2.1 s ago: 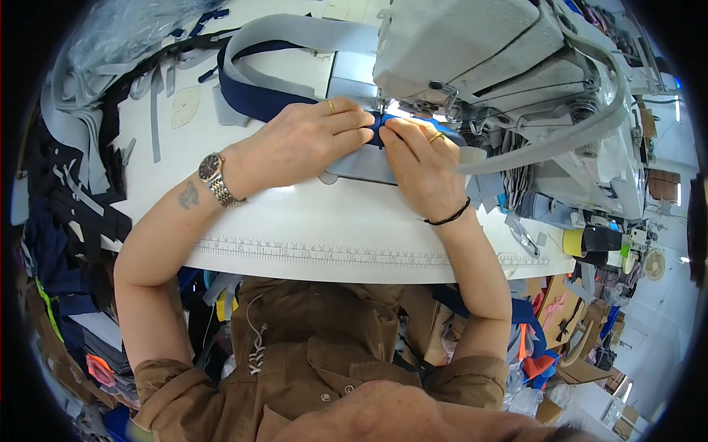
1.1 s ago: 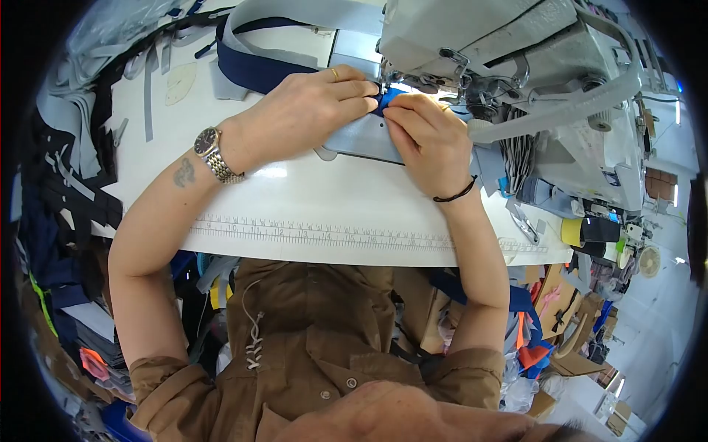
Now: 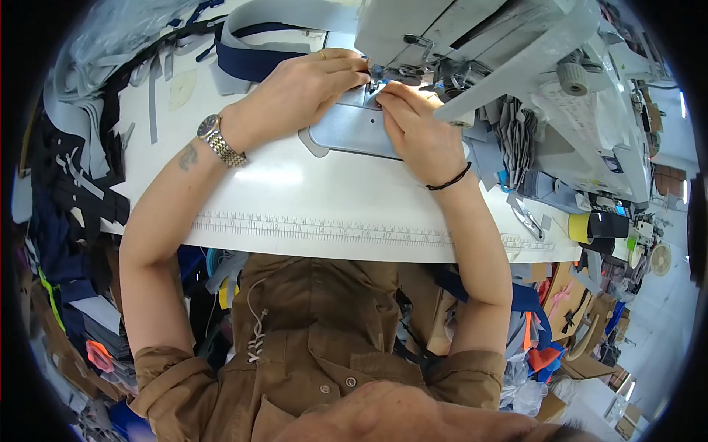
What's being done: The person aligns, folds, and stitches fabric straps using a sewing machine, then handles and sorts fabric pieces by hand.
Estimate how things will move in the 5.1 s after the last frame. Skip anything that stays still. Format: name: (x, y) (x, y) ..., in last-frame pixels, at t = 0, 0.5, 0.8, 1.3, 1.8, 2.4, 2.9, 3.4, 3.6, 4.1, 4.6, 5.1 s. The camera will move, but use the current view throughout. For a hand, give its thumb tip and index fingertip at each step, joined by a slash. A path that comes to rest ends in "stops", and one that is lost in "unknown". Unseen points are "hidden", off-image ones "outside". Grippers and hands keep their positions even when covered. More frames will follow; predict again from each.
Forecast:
navy and gray fabric strap: (230, 49) (235, 15) (169, 2) outside hidden hidden hidden hidden hidden hidden hidden hidden
left hand: (342, 88)/(358, 77) (261, 30)/(268, 17) (147, 16)/(161, 4) unknown
right hand: (387, 110)/(381, 98) (389, 111)/(382, 98) (382, 111)/(378, 101) (379, 113)/(376, 101) (381, 112)/(376, 100) (379, 111)/(377, 99) (393, 255)/(391, 242) (428, 380)/(436, 380) (444, 391)/(447, 390) (483, 376)/(490, 371) (527, 334)/(519, 323) (541, 316)/(538, 312)

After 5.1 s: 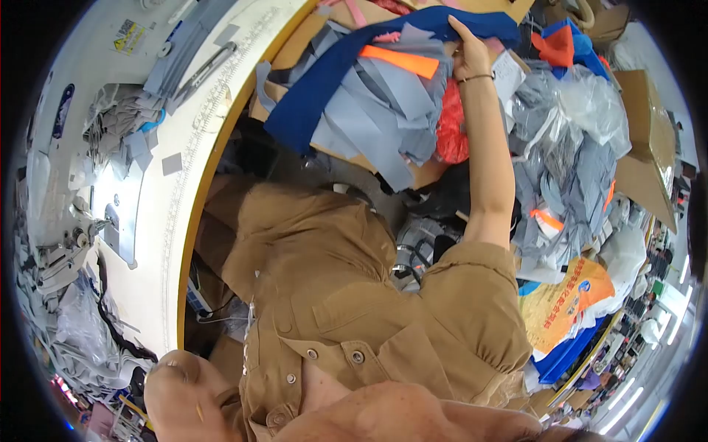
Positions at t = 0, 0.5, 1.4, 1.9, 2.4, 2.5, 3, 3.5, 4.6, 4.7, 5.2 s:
bundle of navy fabric strips: (360, 40) outside (611, 81) (618, 145) (587, 141) (582, 141) (575, 137) (572, 145) (576, 148) (578, 153) (608, 208)
pink fabric strips: (354, 11) (354, 11) (354, 11) outside outside outside outside outside (411, 27) stops
left hand: (250, 409)/(257, 379) (323, 147)/(298, 84) (336, 58)/(332, 54) outside outside outside outside outside outside outside (578, 225)/(552, 228)
right hand: (450, 22)/(445, 23) (534, 1)/outside (645, 178)/(656, 98) (627, 167)/(630, 137) (597, 151)/(589, 123) (592, 150)/(584, 122) (583, 138)/(577, 115) (586, 150)/(582, 128) (587, 155)/(580, 127) (590, 160)/(585, 132) (616, 224)/(629, 200)

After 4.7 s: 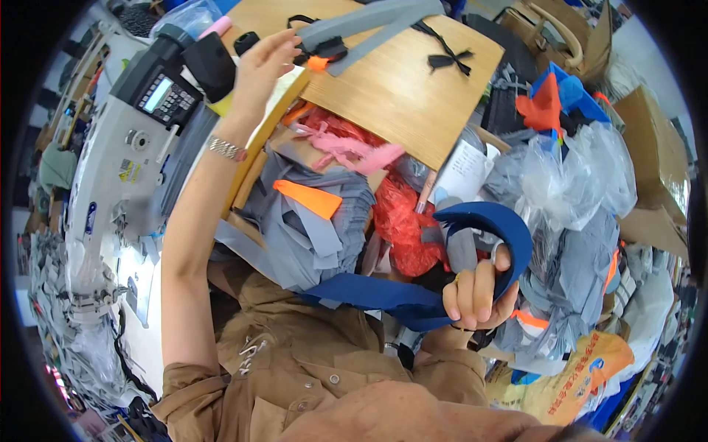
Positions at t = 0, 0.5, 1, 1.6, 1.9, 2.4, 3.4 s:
bundle of navy fabric strips: (487, 287) (538, 345) (440, 386) (214, 419) (202, 422) (186, 428) (143, 381)
left hand: (288, 45)/(295, 34) (308, 409)/(328, 398) outside outside (216, 424)/(206, 407) (216, 437)/(205, 422) (192, 403)/(190, 391)
right hand: (523, 282)/(504, 254) (555, 358)/(568, 335) (499, 386)/(478, 401) (176, 407)/(174, 406) (174, 424)/(177, 424) (140, 417)/(145, 421) (94, 354)/(99, 360)

